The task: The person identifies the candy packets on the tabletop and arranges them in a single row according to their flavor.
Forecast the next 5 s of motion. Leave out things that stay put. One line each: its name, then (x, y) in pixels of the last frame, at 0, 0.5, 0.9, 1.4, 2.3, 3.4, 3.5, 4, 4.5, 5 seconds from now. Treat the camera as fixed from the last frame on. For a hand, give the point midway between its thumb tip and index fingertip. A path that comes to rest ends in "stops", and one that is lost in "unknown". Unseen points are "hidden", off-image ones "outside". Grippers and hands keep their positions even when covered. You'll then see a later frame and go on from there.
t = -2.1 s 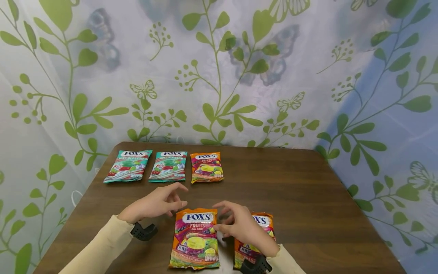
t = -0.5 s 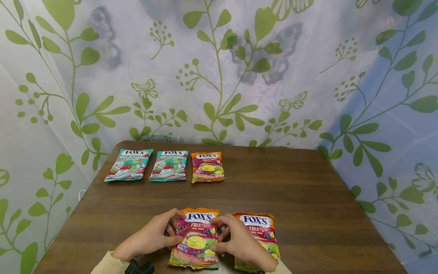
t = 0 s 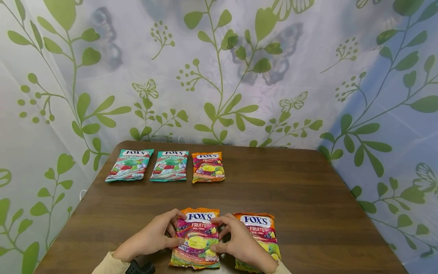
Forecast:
orange Fox's Fruits candy packet: (196, 238) (200, 236) (206, 227) (221, 206) (240, 173) (249, 166) stops
left hand: (189, 230) (191, 229) (197, 221) (211, 201) (232, 169) (243, 165) stops
right hand: (212, 236) (214, 234) (221, 224) (235, 205) (253, 173) (261, 167) stops

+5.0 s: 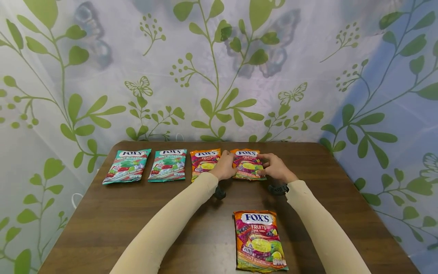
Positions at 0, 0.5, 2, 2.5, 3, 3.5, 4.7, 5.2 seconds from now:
left hand: (241, 164) (246, 160) (246, 201) (241, 215) (243, 224) (247, 227) (251, 229) (252, 227)
right hand: (261, 165) (265, 163) (273, 207) (275, 220) (274, 230) stops

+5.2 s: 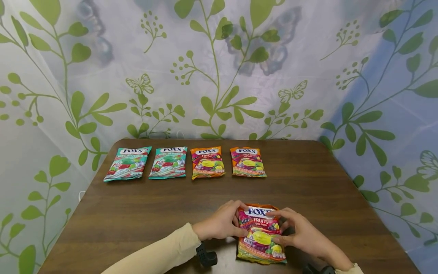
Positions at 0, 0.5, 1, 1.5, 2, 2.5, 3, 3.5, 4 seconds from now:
orange Fox's Fruits candy packet: (261, 234) (267, 221) (273, 203) (274, 190) (277, 183) (280, 171) (284, 166) stops
left hand: (252, 223) (258, 213) (264, 195) (266, 184) (269, 177) (272, 168) (277, 163) stops
right hand: (273, 227) (280, 216) (285, 200) (288, 187) (290, 180) (294, 169) (298, 163) stops

